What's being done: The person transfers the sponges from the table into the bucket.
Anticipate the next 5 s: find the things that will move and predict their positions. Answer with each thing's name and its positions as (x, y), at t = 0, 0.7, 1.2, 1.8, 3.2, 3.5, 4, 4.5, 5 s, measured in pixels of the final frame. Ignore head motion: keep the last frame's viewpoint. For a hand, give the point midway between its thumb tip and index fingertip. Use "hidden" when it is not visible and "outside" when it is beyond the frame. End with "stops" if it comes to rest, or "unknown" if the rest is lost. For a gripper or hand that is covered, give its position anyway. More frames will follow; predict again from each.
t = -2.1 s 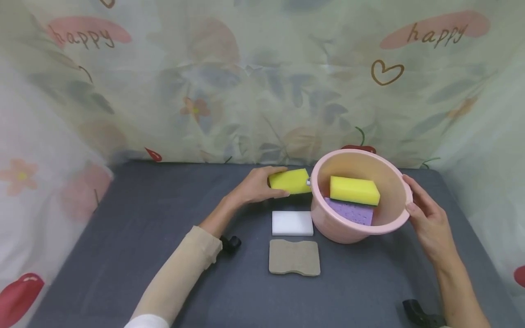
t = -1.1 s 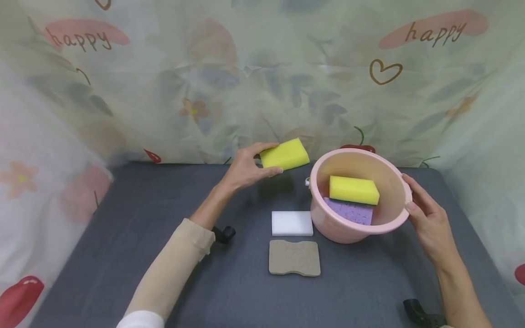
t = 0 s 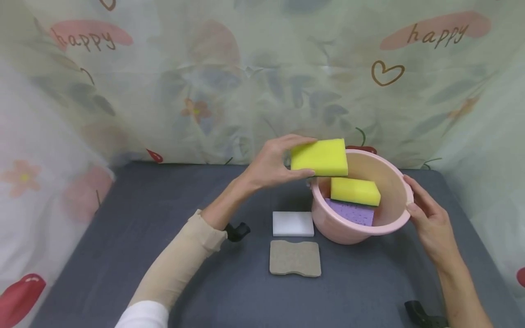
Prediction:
yellow sponge: (318, 158) (352, 174) (360, 187) (361, 197) (354, 208) stops
left hand: (313, 158) (344, 175) (353, 184) (356, 193) (304, 186) (296, 191) (290, 209) (287, 218) (290, 222)

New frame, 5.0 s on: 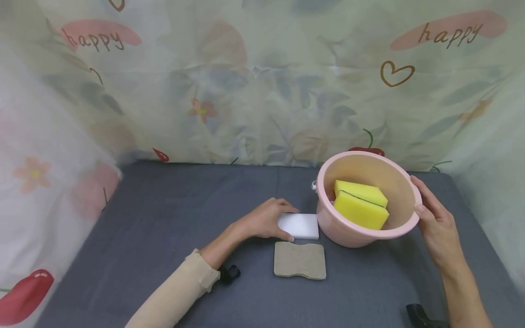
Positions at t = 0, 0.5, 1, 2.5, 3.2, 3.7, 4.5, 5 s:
white sponge: (298, 226) (298, 223) (290, 212) (293, 169) (318, 169) (340, 173) (368, 173) (371, 176)
left hand: (295, 223) (296, 220) (288, 207) (288, 172) (313, 168) (334, 172) (359, 173) (364, 176)

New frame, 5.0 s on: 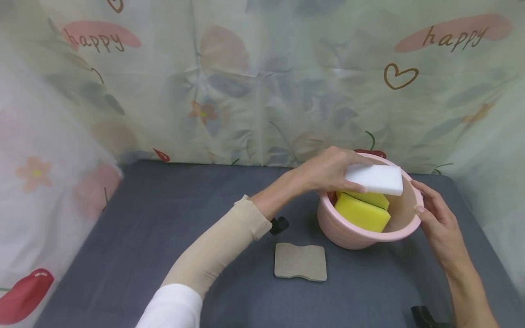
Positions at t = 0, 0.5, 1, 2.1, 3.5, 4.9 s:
white sponge: (373, 179) (369, 190) (369, 191) (373, 197) stops
left hand: (366, 179) (367, 182) (366, 181) (313, 202) (297, 255) (294, 250)

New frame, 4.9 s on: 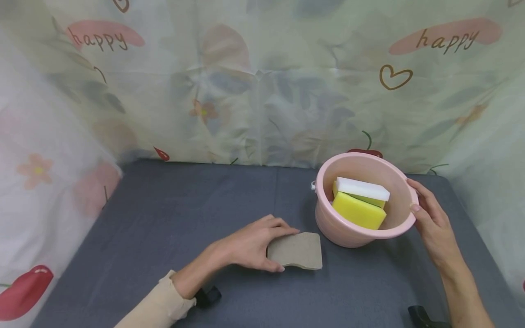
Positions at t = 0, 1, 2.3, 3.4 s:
gray-brown contoured sponge: (294, 251) (304, 240) (341, 192) (367, 191)
left hand: (292, 247) (297, 235) (329, 190) (355, 186)

